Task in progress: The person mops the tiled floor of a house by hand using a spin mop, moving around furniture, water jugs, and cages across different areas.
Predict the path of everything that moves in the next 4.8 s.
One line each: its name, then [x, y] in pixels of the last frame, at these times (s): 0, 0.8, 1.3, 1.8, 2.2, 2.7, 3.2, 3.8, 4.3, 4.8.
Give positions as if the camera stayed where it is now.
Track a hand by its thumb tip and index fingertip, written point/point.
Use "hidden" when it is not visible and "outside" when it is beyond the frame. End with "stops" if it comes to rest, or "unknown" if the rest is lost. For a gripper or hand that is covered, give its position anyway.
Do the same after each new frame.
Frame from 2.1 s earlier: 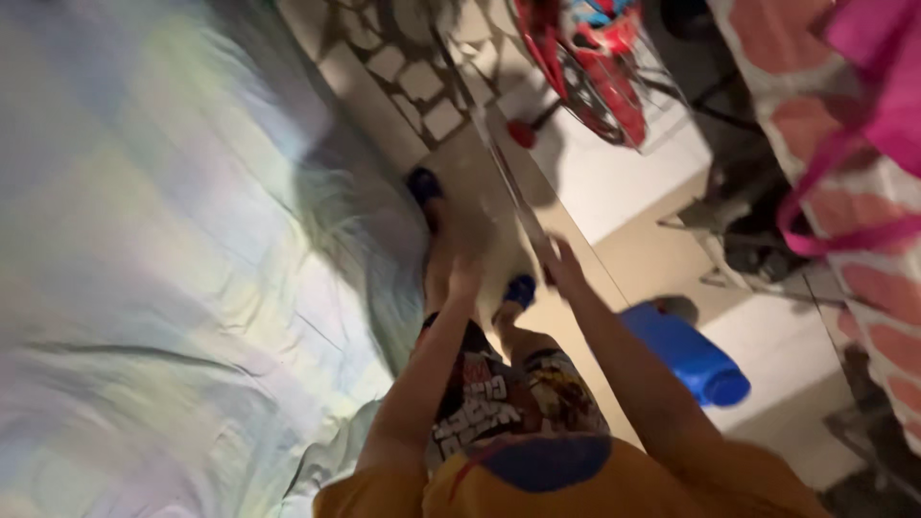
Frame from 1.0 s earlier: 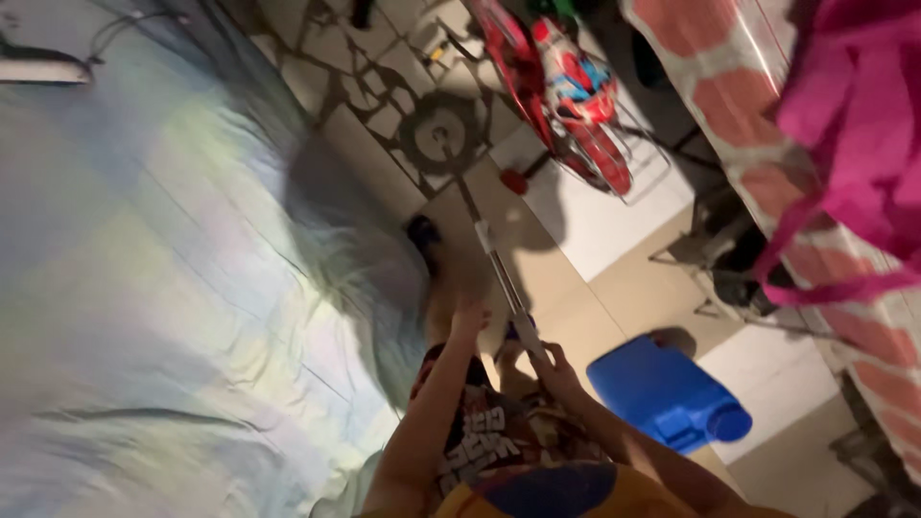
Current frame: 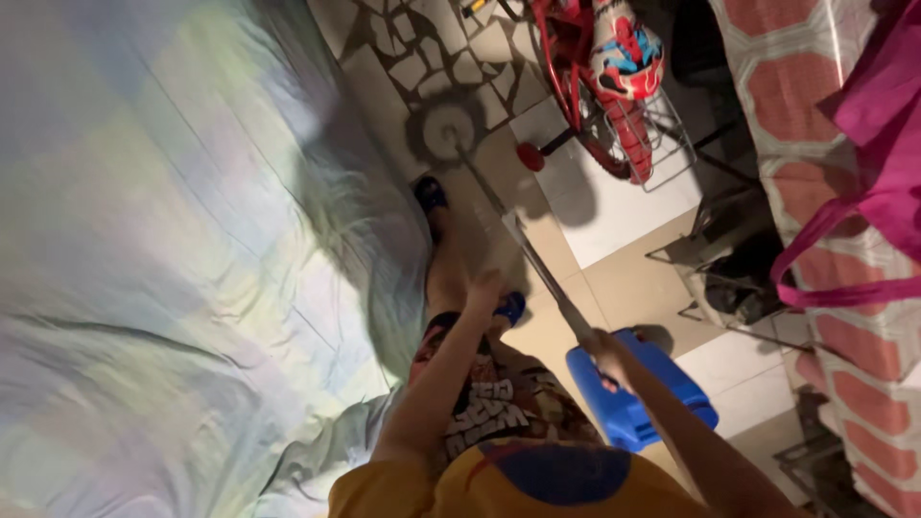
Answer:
spin mop with metal pole: [515, 230] outside [503, 201] [603, 334] [673, 285] [699, 302] [659, 461] outside outside outside
blue plastic water jug: [640, 396] [640, 396] [640, 396] [640, 396] [640, 396] [640, 396] [640, 396] [640, 396] [654, 404] [623, 370]
left hand: [501, 272]/[503, 265] [408, 262]/[409, 254] [510, 290]/[514, 297] [626, 359]/[616, 363] [614, 344]/[605, 338] [606, 323]/[595, 315] [622, 432]/[621, 424] [644, 476]/[635, 470] [641, 423]/[634, 413] [634, 391]/[625, 381]
right hand: [583, 337]/[583, 339] [394, 44]/[397, 64] [553, 297]/[539, 307] [655, 435]/[656, 411] [617, 348]/[615, 343] [649, 362]/[644, 354] outside/[638, 513] outside outside outside

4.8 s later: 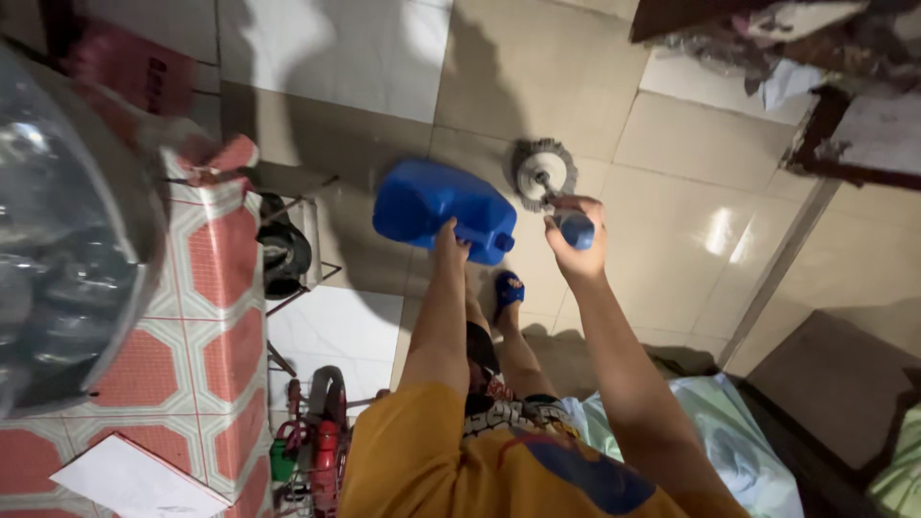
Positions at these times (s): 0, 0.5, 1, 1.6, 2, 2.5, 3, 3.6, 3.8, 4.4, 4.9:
spin mop with metal pole: [554, 194] [563, 168] outside hidden hidden hidden outside outside outside outside outside
blue plastic water jug: [443, 211] [415, 137] outside outside hidden hidden hidden hidden outside outside outside
left hand: [451, 212]/[450, 214] [426, 143]/[422, 140] outside unknown
right hand: [548, 221]/[567, 205] [574, 156]/[583, 142] outside unknown

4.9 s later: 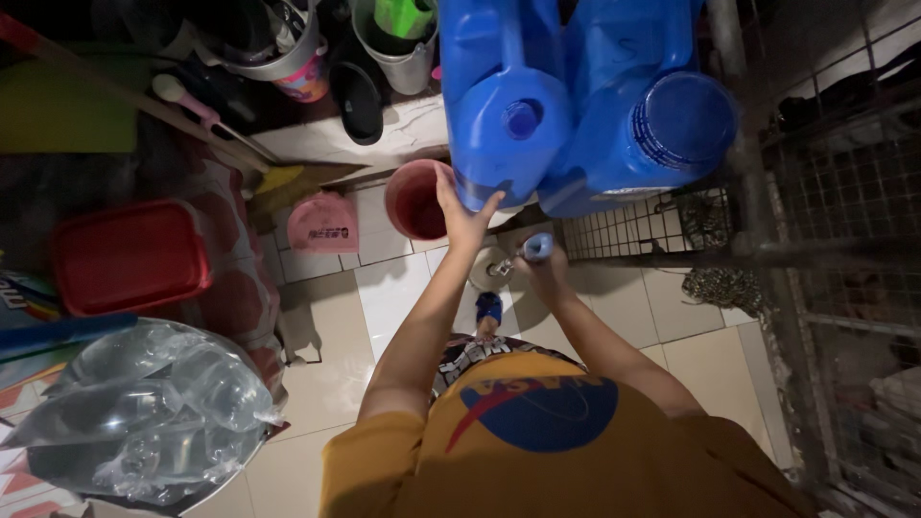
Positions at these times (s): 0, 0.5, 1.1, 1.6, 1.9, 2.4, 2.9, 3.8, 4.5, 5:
spin mop with metal pole: [512, 262] [499, 266] [406, 327] outside outside outside outside outside outside outside
left hand: [500, 193]/[433, 165] [478, 201]/[423, 184] [411, 321]/[399, 309] [364, 460]/[344, 458] outside outside outside outside outside outside
right hand: [514, 260]/[523, 246] [496, 268]/[505, 253] [396, 368]/[384, 355] outside outside outside outside outside outside outside

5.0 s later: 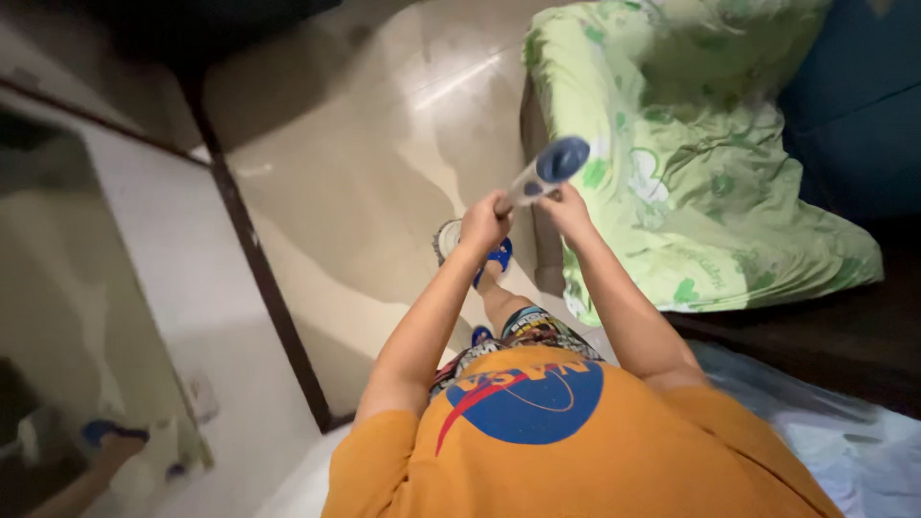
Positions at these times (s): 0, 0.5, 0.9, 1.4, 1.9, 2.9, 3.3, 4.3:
spin mop with metal pole: [501, 209] [549, 123] [568, 131] [557, 131] [553, 118] outside outside outside
chair with green patterned cover: [684, 165] [684, 165] [661, 175] [646, 159] [646, 154] [691, 141] stops
left hand: [516, 214]/[508, 196] [555, 113]/[565, 103] [573, 118]/[601, 112] [544, 125]/[585, 109] [540, 117]/[583, 112] outside outside outside
right hand: [536, 201]/[537, 186] [553, 117]/[573, 117] [566, 133]/[590, 143] [572, 132]/[587, 147] [572, 117]/[584, 136] outside outside outside

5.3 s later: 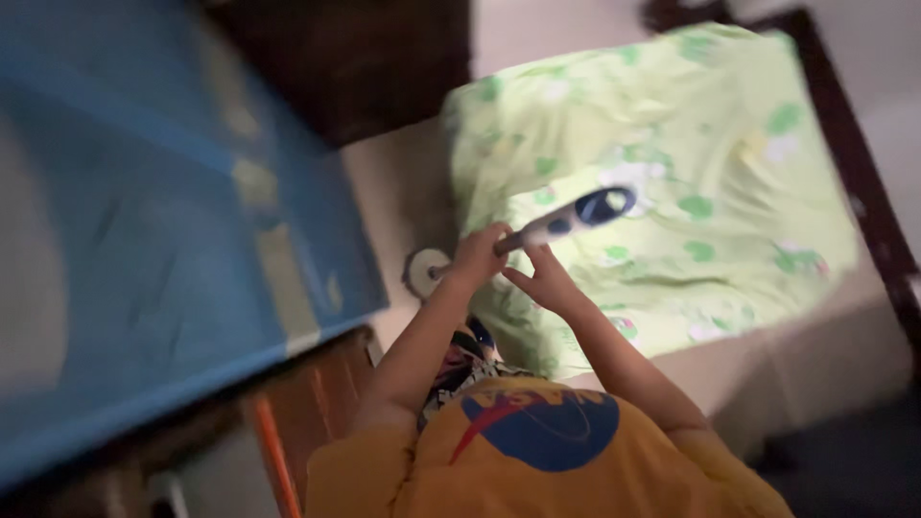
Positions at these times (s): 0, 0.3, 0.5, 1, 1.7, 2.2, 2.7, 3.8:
spin mop with metal pole: [504, 246] [550, 197] [557, 173] [563, 133] [578, 118] [576, 120] [582, 121] [491, 222]
chair with green patterned cover: [648, 201] [648, 201] [648, 201] [632, 190] [646, 186] [648, 178] [643, 176] [631, 183]
left hand: [508, 253]/[515, 233] [553, 195]/[558, 185] [561, 173]/[567, 158] [558, 137]/[567, 96] [570, 121]/[584, 83] [567, 123]/[583, 86] [572, 123]/[586, 86] [488, 226]/[516, 209]
right hand: [506, 274]/[511, 237] [558, 231]/[576, 207] [581, 206]/[602, 195] [681, 159]/[730, 145] [723, 143]/[761, 115] [718, 152]/[763, 120] [728, 151]/[756, 125] [465, 256]/[476, 252]

